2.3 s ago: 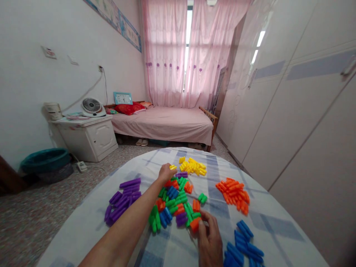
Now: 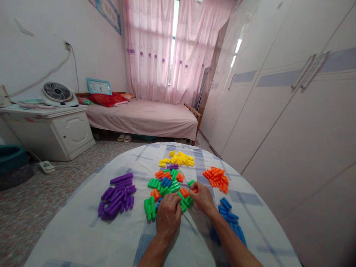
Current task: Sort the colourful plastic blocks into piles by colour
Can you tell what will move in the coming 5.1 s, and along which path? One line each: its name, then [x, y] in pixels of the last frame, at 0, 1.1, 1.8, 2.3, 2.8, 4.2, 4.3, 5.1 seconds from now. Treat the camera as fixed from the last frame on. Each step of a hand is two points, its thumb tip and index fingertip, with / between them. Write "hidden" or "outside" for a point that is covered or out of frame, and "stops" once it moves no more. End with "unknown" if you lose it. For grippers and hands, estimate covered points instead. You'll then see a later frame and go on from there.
orange plastic block: [185, 193] [185, 192] [201, 187] [234, 185] hidden hidden hidden hidden
orange plastic block: [180, 177] [180, 177] [180, 177] [180, 177] [180, 177] [196, 167] [200, 165] [205, 170]
right hand: [192, 190]/[191, 191] [186, 192]/[186, 190] [201, 183]/[201, 185] [235, 179]/[233, 181] [198, 174]/[197, 169] [196, 165]/[193, 163] [201, 162]/[198, 160] [176, 169]/[170, 166]

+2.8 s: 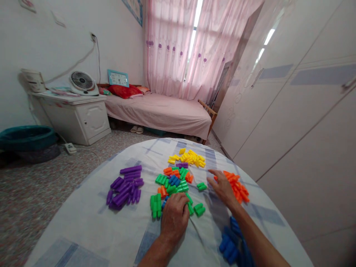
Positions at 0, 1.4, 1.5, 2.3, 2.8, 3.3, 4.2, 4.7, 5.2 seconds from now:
orange plastic block: [190, 178] [207, 169] [212, 167] [216, 173] stops
purple plastic block: [182, 165] [182, 165] [182, 165] [180, 165] [189, 175] [192, 187] [194, 184] [198, 181] [143, 166]
left hand: [186, 205]/[191, 204] [185, 206]/[191, 206] [185, 206]/[192, 206] [185, 205]/[192, 204] [184, 202]/[190, 200] [185, 204]/[191, 198] [196, 187]/[195, 181] [195, 185]/[199, 181] [139, 173]/[144, 164]
right hand: [210, 177]/[208, 171] [208, 167]/[205, 164] [213, 164]/[210, 161] [185, 167]/[180, 163] [191, 180]/[186, 180] [196, 216]/[197, 203] [192, 217]/[196, 200] stops

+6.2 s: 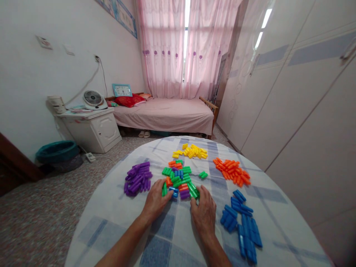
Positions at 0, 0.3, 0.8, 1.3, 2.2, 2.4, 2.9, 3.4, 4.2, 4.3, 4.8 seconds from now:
long green plastic block: [165, 191] [173, 196] [167, 218] [159, 248] stops
green plastic block: [167, 171] [167, 171] [167, 171] [167, 171] [167, 171] [169, 172] [170, 173] [157, 203] [157, 211] stops
small green plastic block: hidden hidden [174, 176] [174, 176] [174, 176] [174, 176] [174, 176] [174, 176] [173, 176] [174, 177] [165, 199]
left hand: [171, 189]/[169, 180] [175, 196]/[180, 184] [170, 253]/[180, 237] [186, 184]/[187, 176] [167, 203]/[168, 198] [170, 177]/[171, 170] [168, 176]/[171, 171] [155, 210]/[162, 196] [172, 179]/[177, 174] [171, 180]/[176, 174] [161, 200]/[165, 196]
right hand: [196, 199]/[197, 187] [195, 198]/[197, 187] [196, 195]/[197, 187] [209, 192]/[207, 185] [206, 191]/[205, 185] stops

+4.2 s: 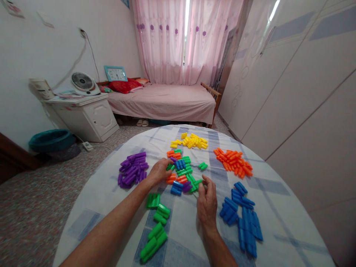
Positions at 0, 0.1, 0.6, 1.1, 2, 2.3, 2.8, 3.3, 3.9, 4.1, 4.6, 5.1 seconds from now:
long green plastic block: [154, 243] [154, 243] [154, 243] [159, 239] [160, 213] stops
green plastic block: [162, 214] [162, 214] [162, 214] [162, 219] [163, 201] [163, 201] [163, 201] [163, 201] [163, 201] [163, 201] [163, 201] hidden
small green plastic block: [170, 168] [171, 169] [160, 193] [160, 195] hidden hidden hidden hidden hidden hidden hidden hidden
green plastic block: [184, 171] [184, 171] [184, 171] [184, 171] [184, 171] [184, 171] [184, 171] [191, 168] [191, 165] [184, 155] [158, 183] [159, 186]
left hand: [170, 171]/[174, 164] [169, 172]/[174, 165] [158, 192]/[162, 188] [159, 263]/[170, 198] [175, 185]/[180, 177] [179, 180]/[183, 173] [177, 167]/[181, 164] [191, 170]/[189, 166] [192, 169]/[189, 164] [186, 160]/[183, 154] [165, 182]/[165, 181] [201, 195]/[201, 178]
right hand: [202, 185]/[202, 177] [203, 184]/[203, 177] [202, 184]/[202, 177] [202, 184]/[202, 176] [201, 185]/[202, 177] [201, 185]/[202, 176] [201, 185]/[202, 176] [201, 185]/[202, 177] [201, 185]/[202, 176] [201, 185]/[202, 176] [200, 185]/[201, 176] [218, 185]/[214, 176]

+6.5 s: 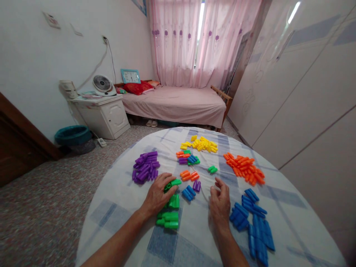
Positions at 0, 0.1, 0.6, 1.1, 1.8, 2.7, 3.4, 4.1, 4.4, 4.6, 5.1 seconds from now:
green plastic blocks: [173, 185] [172, 189] [177, 193] [180, 203] stops
blue plastic block: [189, 194] [189, 194] [189, 194] [189, 193] [235, 189] [238, 199] stops
purple plastic block: [197, 186] [197, 186] [197, 186] [197, 186] [197, 186] [197, 186] [175, 169] [158, 156] [161, 157] [161, 157] hidden
left hand: [176, 186]/[177, 180] [176, 187]/[177, 186] [176, 185]/[180, 184] [178, 186]/[181, 184] [175, 184]/[180, 184] [174, 185]/[177, 182] [199, 188]/[200, 187] [160, 158]/[161, 156] [163, 159]/[162, 158] [179, 162]/[181, 158] [176, 160]/[176, 157]
right hand: [213, 187]/[216, 179] [213, 187]/[215, 178] [212, 187]/[212, 179] [189, 197]/[188, 187] [234, 191]/[235, 183] [209, 186]/[205, 180] [210, 186]/[208, 179] [209, 187]/[205, 181] stops

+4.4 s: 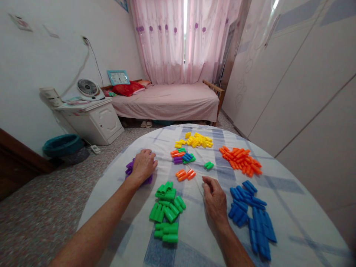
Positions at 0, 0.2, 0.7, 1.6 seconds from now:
purple plastic block: [178, 161] [178, 161] [171, 158] [157, 160]
left hand: [157, 161]/[156, 160] [174, 162]/[176, 158] [171, 160]/[171, 157] [182, 189]/[187, 186]

